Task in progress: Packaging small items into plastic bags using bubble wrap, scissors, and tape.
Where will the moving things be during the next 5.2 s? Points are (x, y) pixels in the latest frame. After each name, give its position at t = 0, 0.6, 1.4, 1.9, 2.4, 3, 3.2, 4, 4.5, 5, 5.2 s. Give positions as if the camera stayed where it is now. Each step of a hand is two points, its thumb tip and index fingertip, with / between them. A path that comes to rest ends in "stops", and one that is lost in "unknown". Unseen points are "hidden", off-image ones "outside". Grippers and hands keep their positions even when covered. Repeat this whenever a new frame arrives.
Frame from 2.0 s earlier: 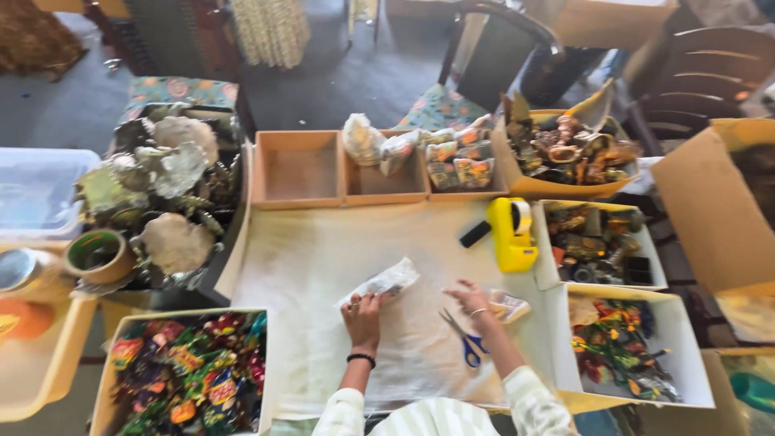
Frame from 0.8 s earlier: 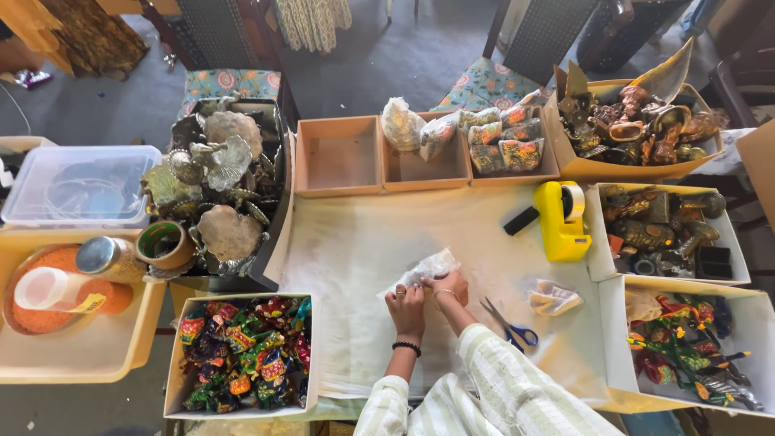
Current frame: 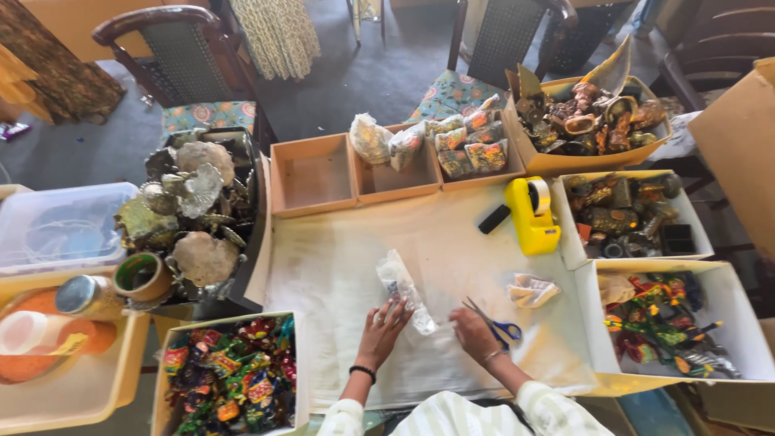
left hand: (388, 326)/(409, 305) (407, 336)/(418, 321) (406, 309)/(398, 303) (408, 303)/(402, 292) (408, 302)/(402, 290) (407, 302)/(401, 291) (406, 302)/(401, 291) (403, 302)/(399, 293) (406, 306)/(389, 286) (398, 331)/(390, 326) (384, 343)/(393, 325)
right hand: (452, 328)/(449, 318) (432, 323)/(423, 320) (412, 305)/(407, 298) (542, 231)/(556, 227) (552, 222)/(560, 221) (550, 241)/(566, 227) (555, 237)/(568, 220) (399, 299)/(379, 274) (400, 302)/(395, 272) (432, 332)/(416, 330) (430, 334)/(416, 331)

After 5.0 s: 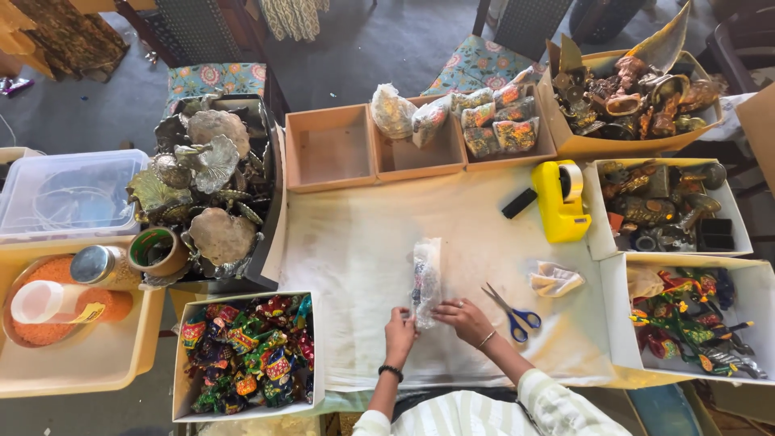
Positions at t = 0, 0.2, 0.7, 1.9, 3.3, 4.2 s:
left hand: (413, 312)/(405, 307) (400, 325)/(410, 307) (415, 312)/(420, 313) (421, 307)/(424, 294) (427, 305)/(408, 288) (428, 295)/(424, 288)
right hand: (449, 315)/(433, 313) (447, 317)/(433, 313) (431, 307)/(430, 310) (439, 306)/(439, 293) (431, 303)/(431, 297) (436, 290)/(444, 284)

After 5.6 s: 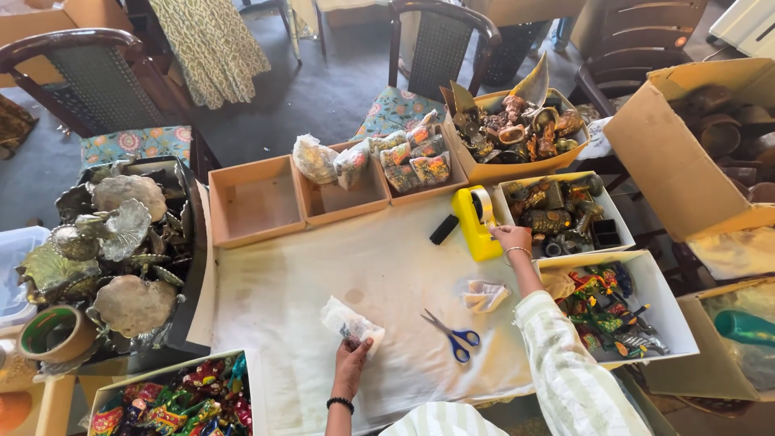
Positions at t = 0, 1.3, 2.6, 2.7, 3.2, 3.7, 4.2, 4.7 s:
small painted figurine in bubble wrap: (351, 325) (352, 324) (379, 317) (378, 318) (369, 330) (372, 330) (372, 329) (371, 321)
left hand: (370, 338)/(364, 333) (372, 337)/(365, 334) (399, 348)/(391, 338) (395, 345)/(388, 333) (385, 350)/(374, 350) (389, 351)/(382, 342) (390, 350)/(383, 343) (388, 340)/(379, 339)
right hand: (492, 229)/(498, 229) (496, 244)/(509, 236) (395, 319)/(390, 284) (393, 310)/(394, 287) (490, 231)/(496, 225) (496, 222)/(501, 220) (498, 238)/(521, 232) (494, 255)/(499, 244)

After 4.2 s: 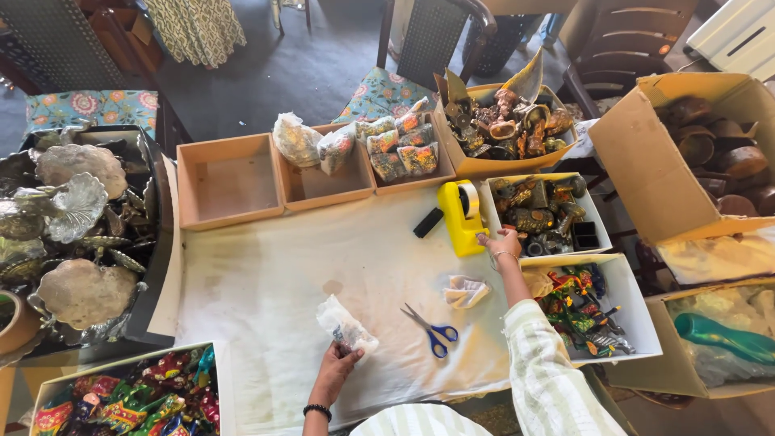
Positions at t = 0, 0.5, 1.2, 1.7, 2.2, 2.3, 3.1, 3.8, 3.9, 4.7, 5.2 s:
small painted figurine in bubble wrap: (345, 327) (345, 319) (369, 344) (361, 322) (359, 332) (353, 332) (362, 342) (371, 342) (371, 342) (377, 325) (373, 338)
left hand: (363, 350)/(356, 341) (361, 340)/(352, 338) (384, 364)/(374, 349) (378, 352)/(370, 330) (351, 322)/(366, 315) (347, 323)/(362, 315) (361, 329)/(366, 323) (360, 326)/(370, 316) (365, 328)/(369, 321) (383, 346)/(383, 329) (379, 349)/(379, 332)
right hand: (477, 238)/(500, 233) (473, 256)/(478, 244) (374, 344)/(347, 307) (375, 339)/(372, 324) (369, 344)/(369, 332) (366, 337)/(368, 327) (365, 329)/(369, 316) (374, 322)/(379, 321) (375, 324)/(378, 317) (376, 301)/(374, 295) (370, 329)/(364, 323)

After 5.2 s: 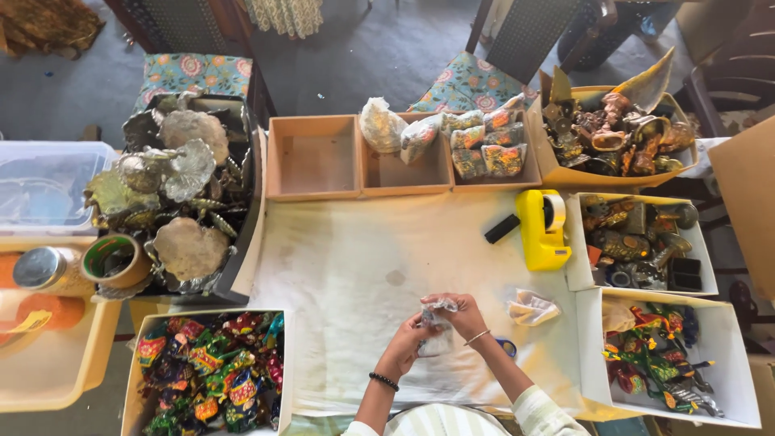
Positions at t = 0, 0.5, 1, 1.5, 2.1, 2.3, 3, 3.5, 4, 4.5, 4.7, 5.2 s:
small painted figurine in bubble wrap: (434, 320) (439, 312) (444, 316) (418, 319) (408, 311) (410, 307) (399, 319) (396, 316) (417, 293) (412, 298) (404, 301) (414, 305)
left hand: (439, 332)/(439, 314) (439, 343)/(440, 316) (440, 349)/(444, 309) (428, 327)/(417, 308) (403, 307)/(403, 287) (404, 306)/(399, 288) (393, 314)/(397, 306) (391, 312)/(395, 305) (418, 302)/(412, 284) (405, 301)/(407, 290) (405, 304)/(401, 287) (395, 304)/(384, 293)
right hand: (432, 310)/(427, 303) (440, 297)/(438, 292) (447, 300)/(447, 292) (432, 319)/(423, 305) (421, 335)/(407, 308) (468, 287)/(452, 283) (560, 231)/(566, 233) (555, 255)/(586, 247) (424, 307)/(445, 282) (433, 305)/(426, 310) (457, 314)/(434, 322) (443, 321)/(436, 330)

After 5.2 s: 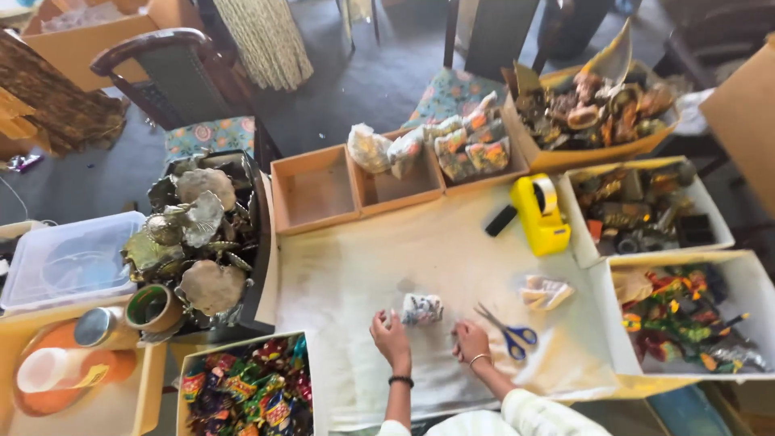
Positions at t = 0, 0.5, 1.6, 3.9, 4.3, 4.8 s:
small painted figurine in bubble wrap: (421, 309) (396, 246) (369, 170) (302, 196) stops
left hand: (402, 311)/(391, 303) (393, 252)/(382, 244) (355, 193)/(344, 176) (202, 395)/(190, 384) (219, 402)/(206, 389) (211, 405)/(214, 396)
right hand: (454, 320)/(450, 330) (434, 344)/(441, 348) (436, 348)/(448, 352) unknown

